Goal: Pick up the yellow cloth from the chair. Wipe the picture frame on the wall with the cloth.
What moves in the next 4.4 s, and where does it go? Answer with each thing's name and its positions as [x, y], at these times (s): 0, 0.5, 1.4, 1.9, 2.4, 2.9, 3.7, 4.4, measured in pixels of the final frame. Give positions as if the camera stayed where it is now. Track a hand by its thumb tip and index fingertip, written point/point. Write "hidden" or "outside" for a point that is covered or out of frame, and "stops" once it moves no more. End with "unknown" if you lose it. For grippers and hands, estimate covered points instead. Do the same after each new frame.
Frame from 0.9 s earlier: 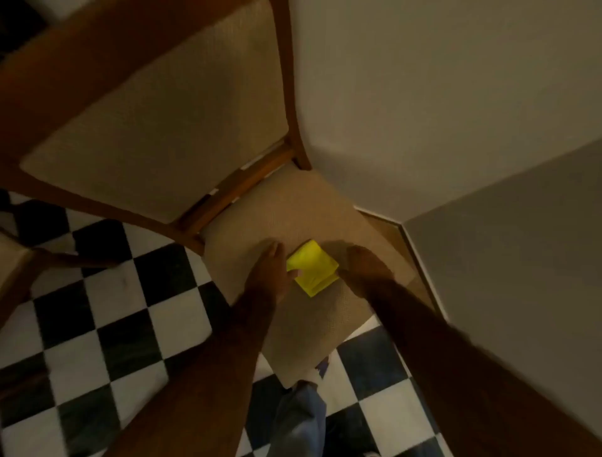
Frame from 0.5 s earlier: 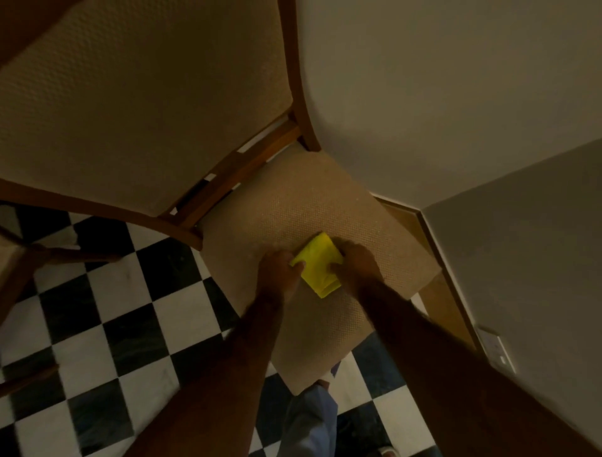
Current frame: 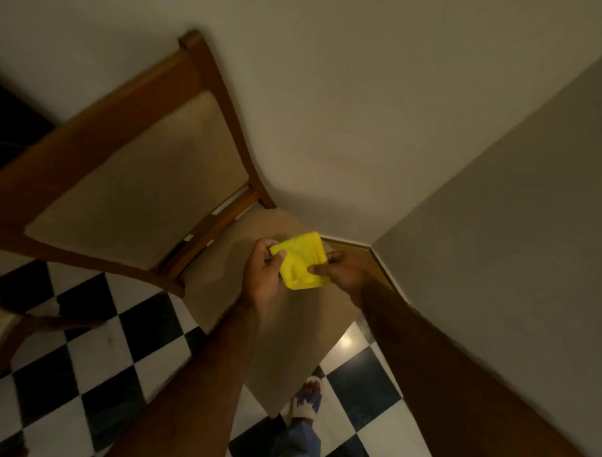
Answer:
folded yellow cloth: [301, 261] [469, 203] hidden hidden hidden hidden hidden hidden
left hand: [286, 252]/[282, 247] [411, 166]/[403, 146] unknown
right hand: [311, 270]/[319, 269] [472, 228]/[511, 231] unknown

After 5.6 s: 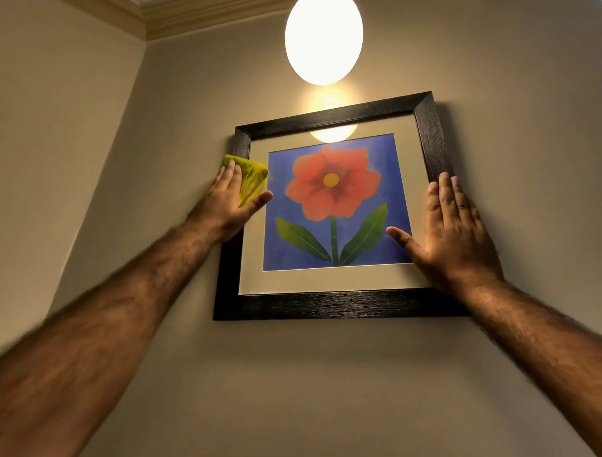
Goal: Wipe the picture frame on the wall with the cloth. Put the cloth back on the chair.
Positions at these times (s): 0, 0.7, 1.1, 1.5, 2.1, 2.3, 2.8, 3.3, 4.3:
folded yellow cloth: [246, 180] [229, 296] [244, 196] [240, 228] [232, 248] [232, 247] [225, 251] [163, 293] outside
left hand: [267, 191]/[234, 164] [250, 333]/[225, 276] [263, 207]/[231, 180] [259, 248]/[229, 213] [229, 229]/[226, 217] [227, 230]/[217, 210] [211, 239]/[199, 231] [144, 276]/[138, 269] unknown
right hand: [393, 229]/[441, 182] [393, 228]/[441, 182] [394, 228]/[441, 182] [393, 228]/[442, 182] [394, 228]/[442, 183] [393, 227]/[441, 182] [380, 239]/[418, 193] [158, 307]/[200, 284] outside

